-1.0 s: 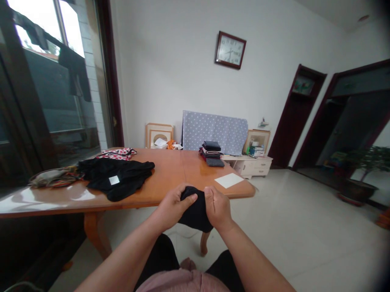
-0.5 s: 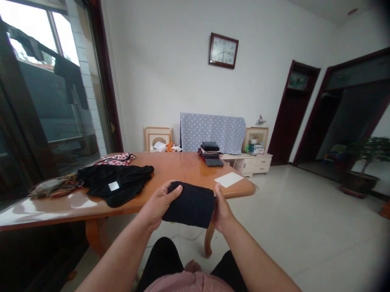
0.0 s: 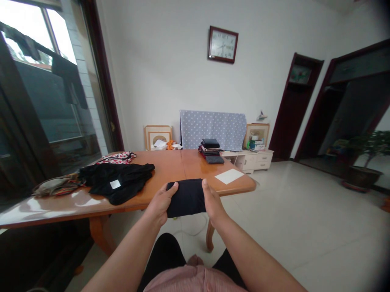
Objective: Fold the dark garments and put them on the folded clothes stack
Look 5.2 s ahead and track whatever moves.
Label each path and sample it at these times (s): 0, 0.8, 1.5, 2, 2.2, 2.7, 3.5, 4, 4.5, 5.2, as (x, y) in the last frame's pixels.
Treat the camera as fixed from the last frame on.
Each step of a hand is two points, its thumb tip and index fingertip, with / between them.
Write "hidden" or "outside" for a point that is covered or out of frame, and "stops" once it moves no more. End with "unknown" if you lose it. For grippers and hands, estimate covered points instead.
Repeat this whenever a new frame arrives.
folded dark navy garment: (186, 198) (192, 193) (210, 169) (215, 156) (215, 153) stops
left hand: (180, 184)/(180, 184) (184, 181)/(187, 184) (203, 164)/(204, 168) (210, 153)/(209, 157) (210, 151)/(210, 154) (210, 150)/(208, 152) (208, 151)/(206, 153) (214, 153)/(214, 153) stops
right hand: (205, 184)/(199, 189) (209, 180)/(206, 188) (219, 163)/(217, 169) (221, 153)/(219, 155) (220, 154)/(219, 154) (220, 153)/(219, 152) (219, 153)/(219, 154) (223, 151)/(223, 152) (217, 154)/(216, 153) (217, 156)/(216, 154)

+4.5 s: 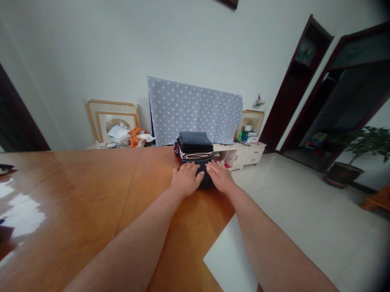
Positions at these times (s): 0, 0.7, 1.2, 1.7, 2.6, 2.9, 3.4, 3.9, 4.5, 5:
left hand: (203, 173)/(201, 167) (203, 176)/(200, 169) (200, 173)/(199, 167) (189, 166)/(192, 163) (197, 171)/(197, 167) (195, 170)/(196, 168) (178, 167)/(183, 171) (182, 171)/(186, 171) (184, 174)/(187, 173) (187, 169)/(191, 170)
right hand: (208, 169)/(205, 165) (207, 172)/(205, 165) (209, 169)/(207, 165) (226, 163)/(220, 165) (218, 169)/(221, 173) (201, 171)/(197, 164) (201, 174)/(197, 165) (198, 168)/(196, 166) (196, 169)/(195, 168) (195, 169)/(192, 168)

